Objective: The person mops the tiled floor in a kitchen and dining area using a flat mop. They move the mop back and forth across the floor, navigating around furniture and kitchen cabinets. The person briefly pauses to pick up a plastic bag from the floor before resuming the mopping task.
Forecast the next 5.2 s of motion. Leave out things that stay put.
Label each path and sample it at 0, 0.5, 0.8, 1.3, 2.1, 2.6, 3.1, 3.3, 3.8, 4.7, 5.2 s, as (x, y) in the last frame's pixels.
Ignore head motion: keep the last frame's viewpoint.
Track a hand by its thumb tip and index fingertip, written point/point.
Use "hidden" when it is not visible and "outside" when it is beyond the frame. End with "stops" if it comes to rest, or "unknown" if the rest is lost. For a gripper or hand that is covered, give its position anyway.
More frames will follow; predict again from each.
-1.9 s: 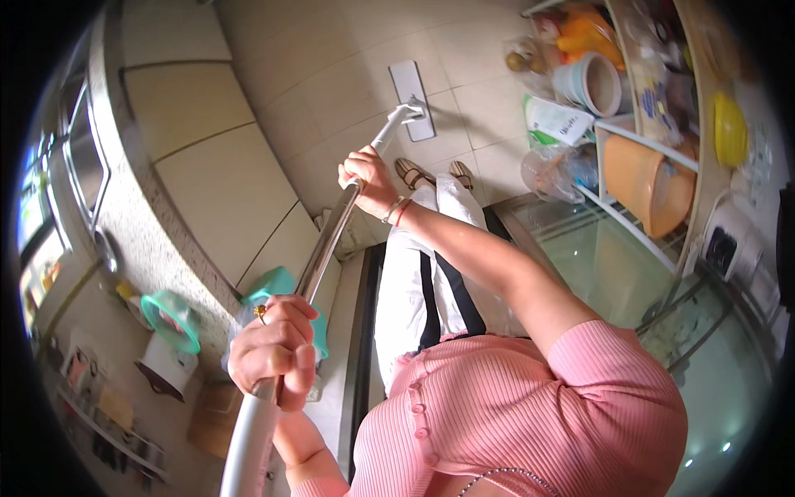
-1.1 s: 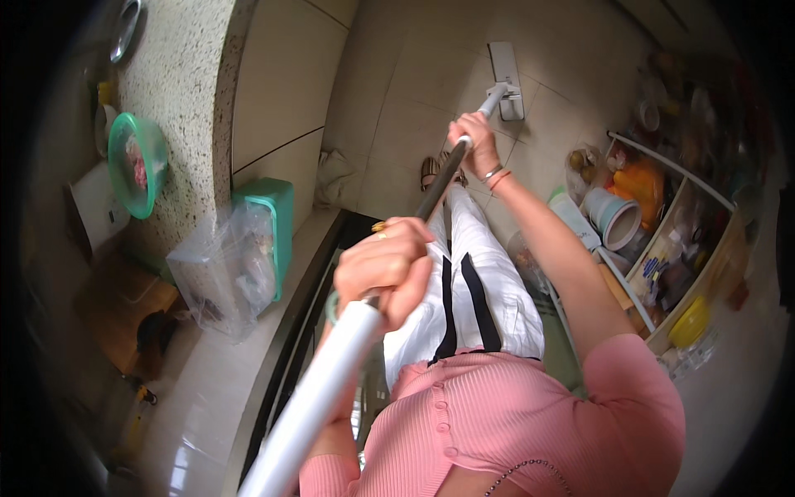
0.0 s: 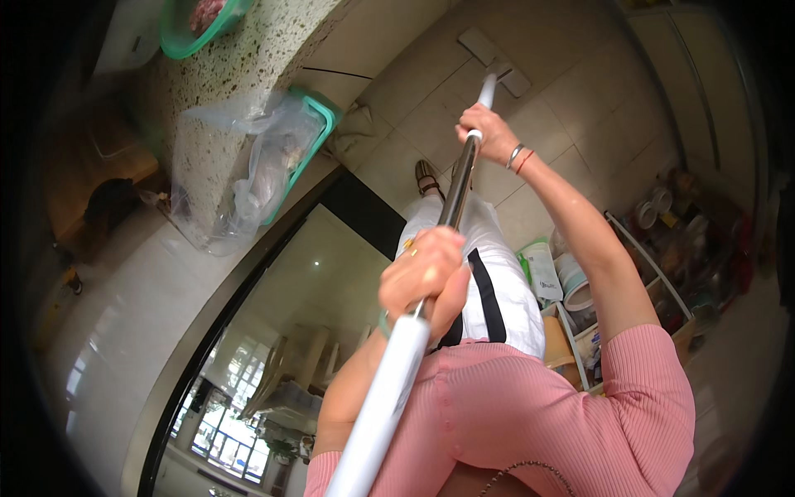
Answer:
left hand: (449, 266)/(439, 291) (376, 370)/(392, 388) (373, 386)/(396, 402) (388, 365)/(406, 376) (367, 366)/(391, 379) (411, 421)/(426, 432) (373, 388)/(392, 397) (374, 406)/(396, 412) (388, 440)/(408, 448) (350, 336)/(348, 350) (272, 382)/(280, 390)
right hand: (461, 139)/(463, 137) (424, 230)/(423, 229) (424, 228)/(426, 222) (425, 208)/(421, 204) (415, 223)/(415, 220) (434, 292)/(435, 290) (405, 251)/(406, 248) (408, 275)/(409, 270) (418, 306)/(418, 302) (416, 220)/(414, 217) (343, 288)/(342, 285)

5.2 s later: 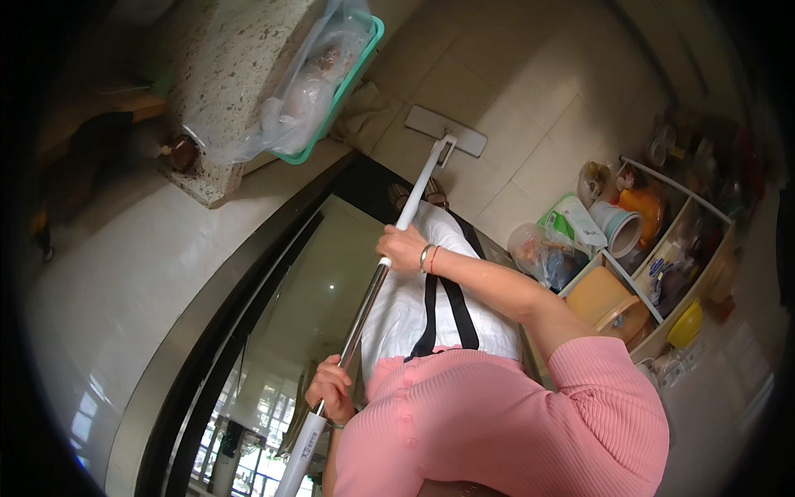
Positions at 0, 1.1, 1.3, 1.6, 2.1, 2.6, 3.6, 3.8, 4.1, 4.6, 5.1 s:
left hand: (326, 381)/(339, 392) (319, 384)/(333, 396) (391, 297)/(394, 309) (446, 256)/(447, 271) (375, 352)/(377, 367) (548, 238)/(533, 255) (561, 248)/(544, 269) (559, 274)/(541, 295) (545, 317)/(528, 334) (471, 357)/(449, 385) (645, 280)/(614, 306)
right hand: (391, 259)/(388, 256) (384, 271)/(384, 270) (445, 193)/(445, 194) (481, 172)/(481, 171) (425, 233)/(427, 234) (528, 163)/(530, 165) (534, 184)/(538, 188) (527, 199)/(530, 204) (517, 227)/(520, 233) (440, 230)/(445, 237) (553, 168)/(554, 177)

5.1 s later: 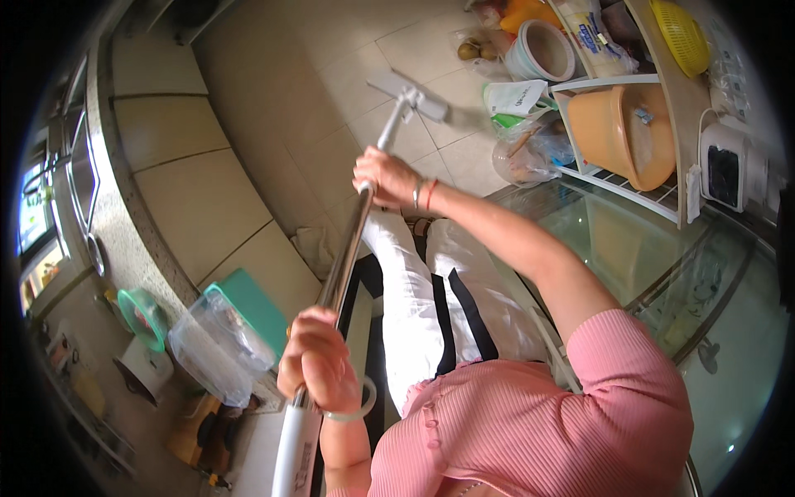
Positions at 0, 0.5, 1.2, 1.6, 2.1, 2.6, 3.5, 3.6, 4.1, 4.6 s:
left hand: (305, 344)/(329, 374) (275, 69)/(289, 101) (187, 121)/(200, 119) (332, 105)/(331, 101) (369, 84)/(364, 93) (420, 43)/(416, 44) (384, 43)/(382, 43) (368, 34)/(365, 39) outside/(308, 23) (323, 35)/(330, 68)
right hand: (360, 185)/(369, 188) (347, 53)/(355, 53) (478, 90)/(480, 87) (497, 84)/(506, 82) (507, 87)/(511, 80) (470, 94)/(476, 90) (370, 97)/(374, 78) (351, 88)/(359, 80) (362, 40)/(362, 37) (367, 54)/(369, 51)

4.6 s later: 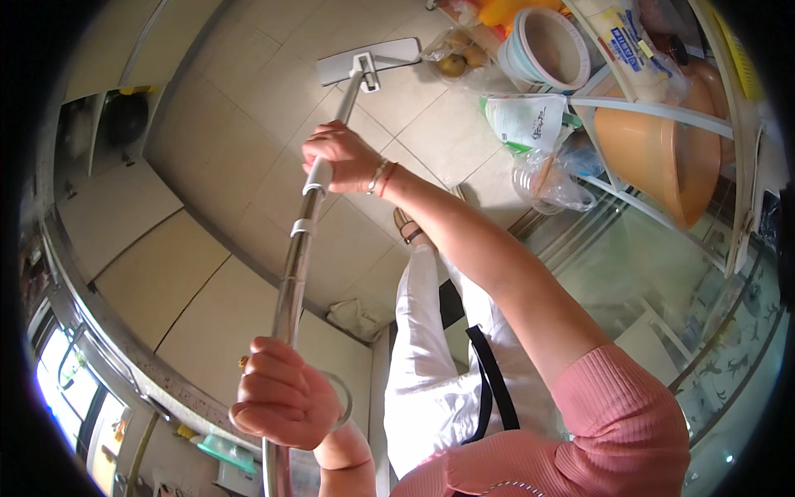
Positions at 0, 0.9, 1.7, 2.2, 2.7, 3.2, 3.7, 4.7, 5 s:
left hand: (254, 412)/(292, 415) outside (293, 487)/(329, 481) (430, 487)/(422, 488) (456, 489)/(434, 489) outside (482, 481)/(461, 482) (505, 484)/(486, 486) (490, 480)/(472, 486)
right hand: (317, 171)/(318, 168) (380, 307)/(396, 305) (345, 270)/(362, 264) (423, 312)/(437, 313) (434, 343)/(447, 346) (431, 378)/(440, 376) (451, 345)/(461, 344) (473, 357)/(482, 359) (463, 355)/(473, 357)

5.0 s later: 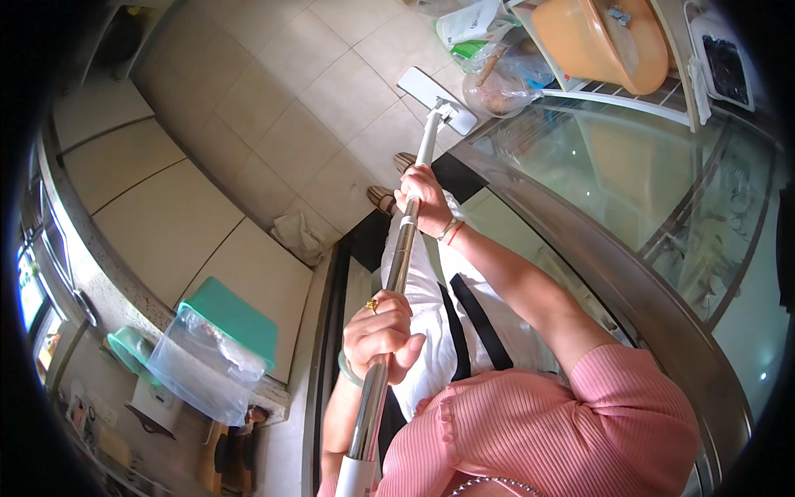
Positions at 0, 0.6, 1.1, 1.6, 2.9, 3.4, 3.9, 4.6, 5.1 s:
left hand: (428, 336)/(398, 352) (344, 408)/(331, 407) (374, 438)/(361, 425) (340, 482)/(339, 474) (296, 356)/(310, 376) (387, 415)/(403, 418) (485, 434)/(496, 435) (498, 440)/(512, 433) (426, 403)/(438, 402)
right hand: (395, 193)/(407, 195) (332, 269)/(346, 264) (369, 206)/(378, 206) (353, 230)/(358, 230) (305, 184)/(309, 181) (354, 274)/(350, 272) (445, 332)/(439, 331) (465, 331)/(460, 332) (381, 282)/(379, 281)

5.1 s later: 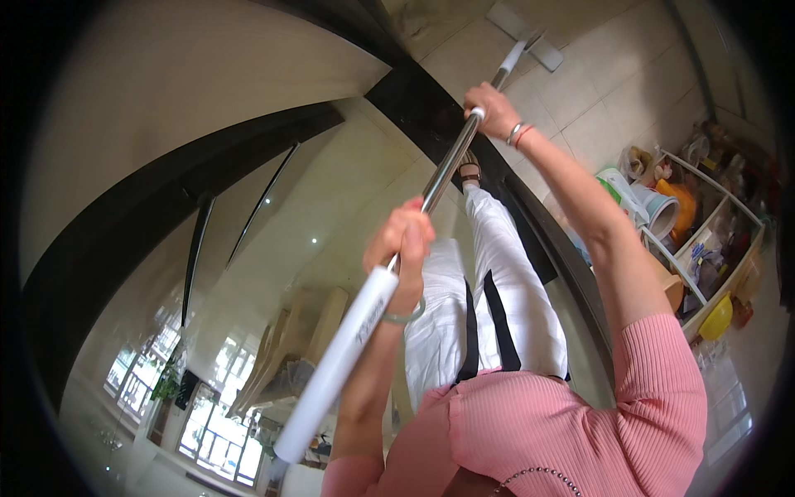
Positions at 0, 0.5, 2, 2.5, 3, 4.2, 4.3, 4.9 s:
left hand: (407, 231)/(411, 253) (307, 396)/(318, 405) (311, 397)/(313, 405) (297, 438)/(310, 447) (328, 406)/(334, 413) (283, 438)/(294, 443) (286, 438)/(297, 441) (455, 294)/(447, 311)
right hand: (465, 115)/(468, 113) (363, 253)/(362, 249) (361, 247)/(360, 247) (342, 323)/(337, 321) (378, 272)/(371, 268) (326, 319)/(325, 315) (336, 310)/(335, 306) (494, 170)/(495, 169)

